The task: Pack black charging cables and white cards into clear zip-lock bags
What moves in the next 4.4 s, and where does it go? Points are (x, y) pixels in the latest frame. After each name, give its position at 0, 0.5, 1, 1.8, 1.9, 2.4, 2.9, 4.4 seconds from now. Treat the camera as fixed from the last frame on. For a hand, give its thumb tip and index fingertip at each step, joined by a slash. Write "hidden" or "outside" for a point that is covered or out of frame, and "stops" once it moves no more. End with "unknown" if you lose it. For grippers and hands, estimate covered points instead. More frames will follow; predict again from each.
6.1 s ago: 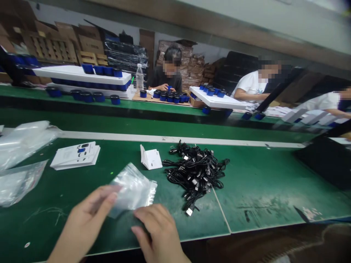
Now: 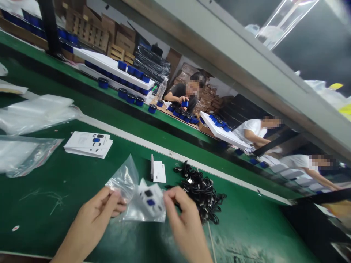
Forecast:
clear zip-lock bag: (124, 180) (120, 175) (132, 185) (115, 211) (115, 208) (113, 205) (116, 207) (129, 252)
coiled black charging cable: (165, 195) (165, 195) (165, 195) (165, 195) (165, 195) (148, 227) (135, 227) (125, 255)
white printed card: (151, 198) (146, 212) (140, 227) (111, 213) (110, 210) (110, 206) (112, 206) (131, 260)
left hand: (123, 192)/(122, 201) (119, 188)/(114, 203) (130, 213)/(124, 231) (129, 234)/(129, 246) (129, 228)/(127, 242) (130, 217)/(129, 229) (128, 238)/(130, 240) (138, 221)/(132, 238)

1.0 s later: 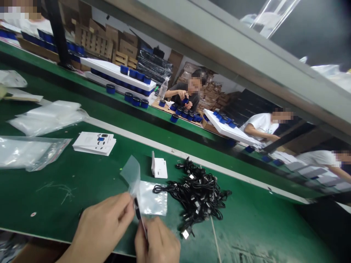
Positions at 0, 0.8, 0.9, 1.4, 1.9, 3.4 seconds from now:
clear zip-lock bag: (132, 178) (117, 202) (118, 199) (115, 197) (118, 199) (129, 238)
coiled black charging cable: (164, 188) (164, 188) (164, 188) (148, 217) (135, 216) (125, 240)
white printed card: (140, 217) (113, 204) (113, 201) (113, 197) (114, 198) (130, 245)
left hand: (130, 203)/(124, 219) (130, 223)/(130, 234) (130, 218)/(128, 231) (131, 208)/(131, 219) (129, 227)/(132, 229) (137, 210)/(132, 226)
right hand: (148, 222)/(140, 229) (134, 223)/(137, 230) (147, 212)/(143, 205) (152, 220)/(147, 215) (139, 222)/(131, 226) (151, 222)/(151, 233)

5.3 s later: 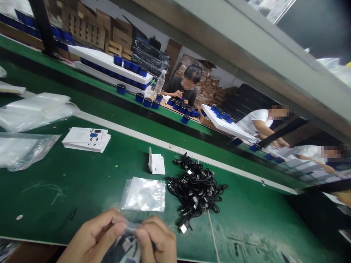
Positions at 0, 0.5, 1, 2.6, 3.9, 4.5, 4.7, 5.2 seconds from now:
clear zip-lock bag: hidden hidden (139, 196) (136, 201) (142, 197) (141, 200) (147, 199) (146, 200)
right hand: (141, 228)/(131, 244) (140, 210)/(136, 204) (147, 192)/(154, 173) (128, 222)/(129, 232) (144, 217)/(136, 231) (139, 223)/(134, 237) (145, 223)/(139, 239) (148, 224)/(142, 244)

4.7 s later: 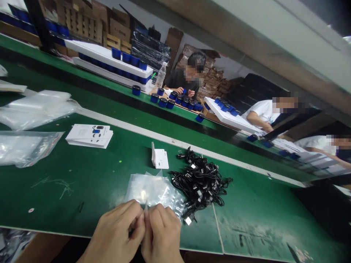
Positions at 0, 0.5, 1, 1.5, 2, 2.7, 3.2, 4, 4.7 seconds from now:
clear zip-lock bag: (151, 194) (150, 194) (142, 187) (135, 180) (134, 181) (130, 172) (124, 170) (124, 168) (136, 178)
white printed card: hidden hidden hidden hidden (158, 156) (157, 156) (159, 169) hidden (139, 208)
right hand: (150, 216)/(145, 231) (153, 217)/(148, 236) (155, 212)/(162, 194) (157, 168)/(158, 162) (159, 148)/(158, 156) (154, 160)/(159, 156) (168, 178)/(162, 185) unknown

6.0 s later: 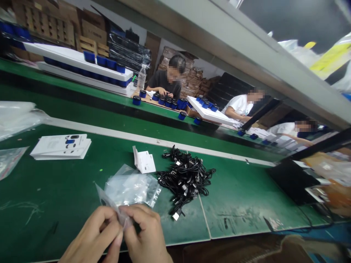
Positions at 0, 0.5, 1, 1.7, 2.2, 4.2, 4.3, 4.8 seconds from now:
clear zip-lock bag: (110, 202) (111, 200) (108, 202) (108, 200) (109, 194) (115, 240) (117, 239) (119, 240)
white printed card: (111, 205) (111, 200) (106, 202) (107, 198) (108, 192) (113, 245) (115, 244) (117, 246)
coiled black charging cable: hidden hidden (166, 178) (168, 181) (130, 218) (119, 238) (119, 238) (122, 239)
right hand: (126, 219)/(113, 213) (129, 215)/(117, 216) (134, 216)/(122, 216) (171, 187)/(164, 185) (129, 221)/(124, 213) (135, 230)/(134, 227) (138, 222)/(137, 220) (141, 219)/(143, 231)

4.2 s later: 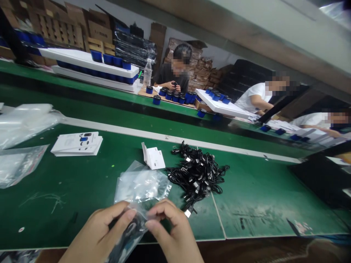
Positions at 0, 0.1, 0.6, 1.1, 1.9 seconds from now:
clear zip-lock bag: (128, 234) (130, 233) (131, 234) (133, 228) (139, 227)
white printed card: (126, 239) (128, 238) (130, 240) (132, 234) (137, 233)
coiled black charging cable: (132, 232) (132, 232) (135, 233) (133, 225) (141, 228)
left hand: (138, 210)/(137, 219) (136, 207)/(139, 211) (132, 205)/(130, 214) (145, 222)/(142, 219) (137, 208)/(136, 218)
right hand: (147, 225)/(145, 222) (150, 218)/(149, 216) (152, 215)/(155, 227) (145, 216)/(145, 226) (154, 213)/(153, 225)

